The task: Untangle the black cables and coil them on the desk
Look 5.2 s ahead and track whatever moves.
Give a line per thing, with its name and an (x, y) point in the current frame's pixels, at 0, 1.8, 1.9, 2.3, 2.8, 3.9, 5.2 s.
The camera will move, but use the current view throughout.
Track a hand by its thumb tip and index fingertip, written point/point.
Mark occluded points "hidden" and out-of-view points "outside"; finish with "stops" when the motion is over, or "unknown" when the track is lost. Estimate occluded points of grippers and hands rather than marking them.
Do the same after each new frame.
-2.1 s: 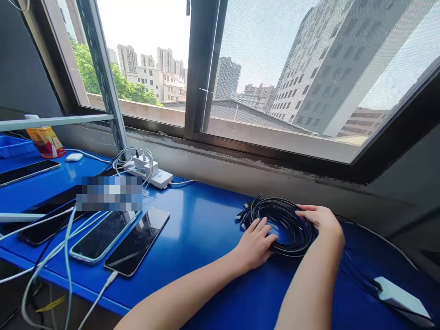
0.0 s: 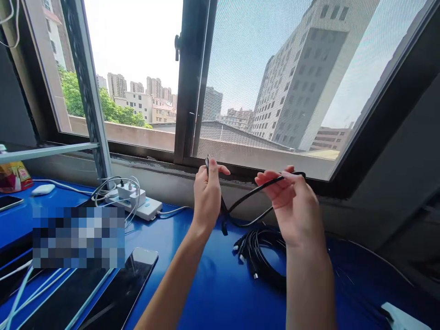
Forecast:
black HDMI cable: (249, 195) (257, 197) (254, 199) (238, 224) (231, 202) (229, 200) (245, 184)
left hand: (214, 156)/(229, 178) (153, 147)/(171, 156) (174, 147)/(187, 160) (213, 162)/(215, 200) (229, 181)/(229, 183) (226, 162)/(213, 166) (229, 173)/(218, 188)

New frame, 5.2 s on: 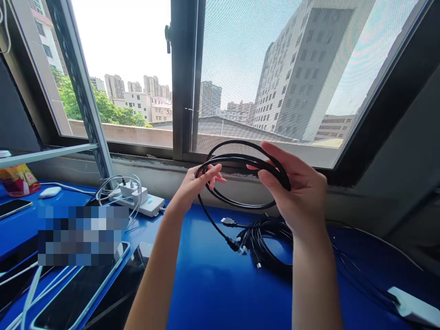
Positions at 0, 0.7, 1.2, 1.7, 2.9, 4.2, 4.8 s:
black HDMI cable: (241, 174) (227, 189) (251, 200) (257, 196) (231, 182) (229, 193) (218, 194)
left hand: (225, 165)/(215, 180) (212, 159)/(208, 182) (235, 186)/(218, 207) (239, 194)/(217, 213) (225, 160)/(220, 168) (216, 162)/(226, 158) (224, 166)/(214, 177)
right hand: (254, 169)/(256, 146) (233, 173)/(229, 165) (251, 173)/(250, 160) (266, 165)/(269, 155) (242, 164)/(246, 150) (244, 161)/(240, 165) (227, 169)/(227, 169)

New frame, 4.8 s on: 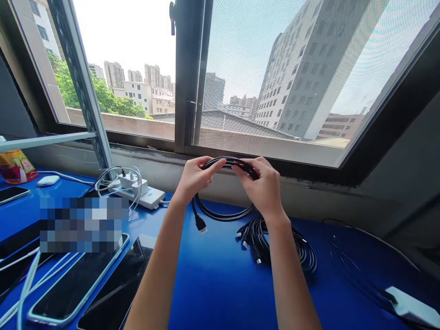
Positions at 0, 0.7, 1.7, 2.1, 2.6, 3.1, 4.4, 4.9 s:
black HDMI cable: hidden hidden (222, 189) (215, 210) (211, 225) (208, 228) stops
black HDMI cable: hidden hidden hidden hidden hidden hidden (266, 212) (228, 192)
left hand: (229, 159)/(217, 171) (219, 153)/(201, 181) (206, 173)/(204, 180) (202, 199)/(200, 201) (202, 208)/(198, 209) (199, 180)/(198, 182) (296, 178)/(280, 221) (239, 142)/(259, 162)
right hand: (232, 162)/(232, 163) (236, 158)/(222, 177) (237, 182)/(234, 171) (225, 201)/(227, 199) (219, 210)/(223, 209) (270, 209)/(270, 209) (275, 153)/(266, 147) (279, 151)/(275, 157)

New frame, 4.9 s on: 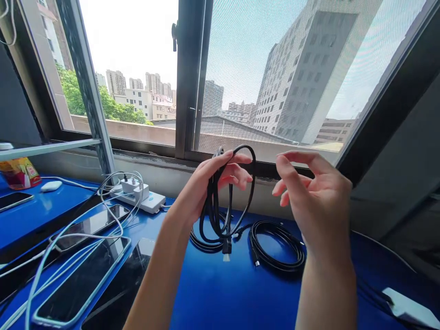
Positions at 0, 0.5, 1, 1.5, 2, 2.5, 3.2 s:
black HDMI cable: (227, 194) (230, 196) (246, 162) (263, 169) (256, 165) (242, 167) (240, 181)
left hand: (236, 150)/(253, 167) (243, 146)/(269, 154) (188, 135)/(207, 142) (176, 130)/(184, 164) (135, 126)/(145, 156) (134, 131)/(154, 150) (114, 139)/(126, 129)
right hand: (271, 157)/(269, 163) (231, 169)/(220, 177) (342, 140)/(338, 156) (377, 140)/(370, 153) (414, 167)/(421, 181) unknown

